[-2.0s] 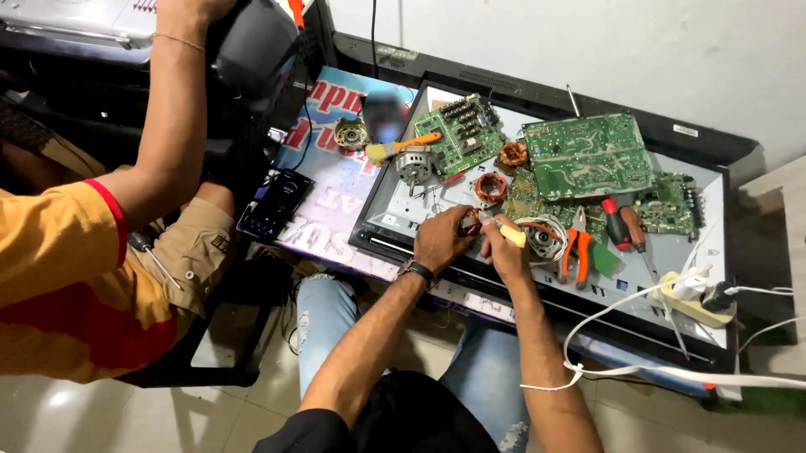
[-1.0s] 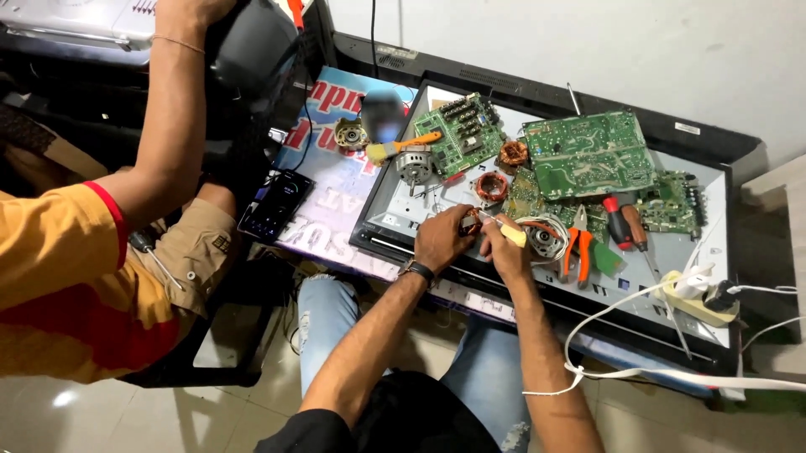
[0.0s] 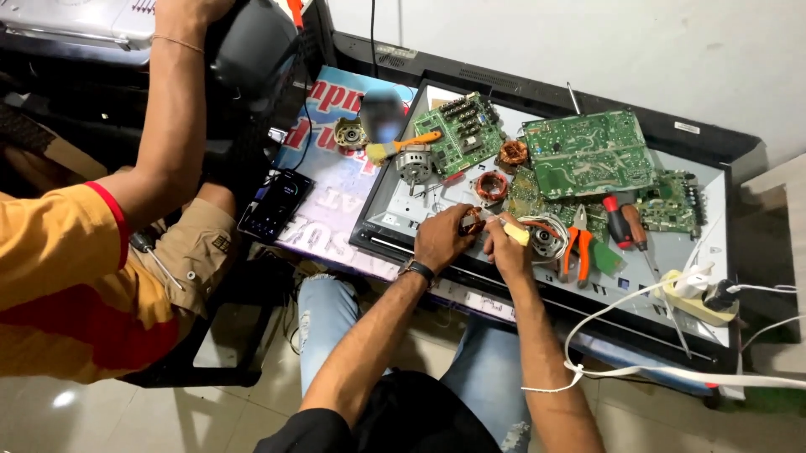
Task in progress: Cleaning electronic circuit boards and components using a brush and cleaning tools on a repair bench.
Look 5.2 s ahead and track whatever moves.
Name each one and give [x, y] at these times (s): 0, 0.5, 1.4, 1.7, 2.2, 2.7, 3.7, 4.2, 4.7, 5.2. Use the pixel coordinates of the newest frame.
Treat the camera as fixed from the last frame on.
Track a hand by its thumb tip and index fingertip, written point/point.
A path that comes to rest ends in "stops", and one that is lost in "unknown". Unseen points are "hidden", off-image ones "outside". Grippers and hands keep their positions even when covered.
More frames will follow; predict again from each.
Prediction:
small brush with pale yellow handle: [513, 230] [513, 231] [511, 232] [507, 232] [513, 229] [505, 232] [506, 231] [529, 234] [524, 229] [511, 229]
right hand: [490, 222]/[485, 232] [488, 222]/[485, 232] [490, 220]/[484, 232] [485, 222]/[481, 233] [492, 221]/[487, 232] [484, 224]/[480, 235] [484, 223]/[480, 234] [506, 217]/[499, 228] [503, 211]/[494, 224] [495, 216]/[487, 231]

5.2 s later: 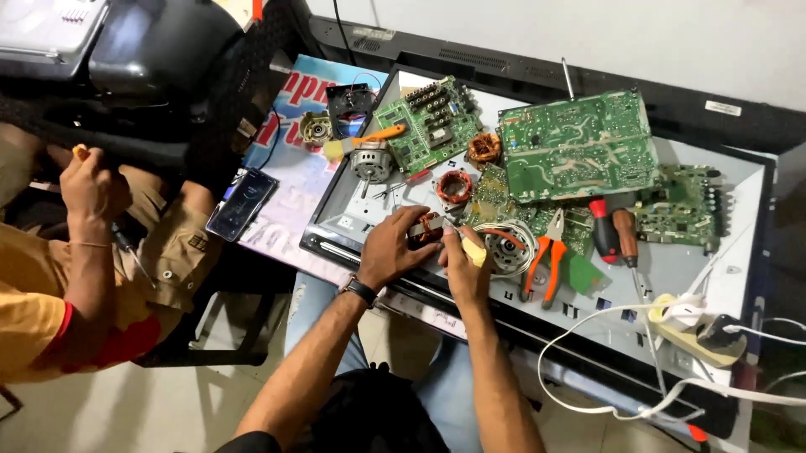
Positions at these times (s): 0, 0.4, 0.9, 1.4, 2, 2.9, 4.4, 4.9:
small brush with pale yellow handle: [470, 247] [482, 252] [491, 260] [488, 257] [479, 244] [467, 246] [468, 242] [479, 243]
right hand: [449, 233]/[442, 249] [459, 233]/[451, 246] [467, 241]/[460, 253] [464, 236]/[461, 249] [453, 230]/[452, 242] [445, 236]/[444, 249] [445, 236]/[443, 246] [453, 235]/[450, 240]

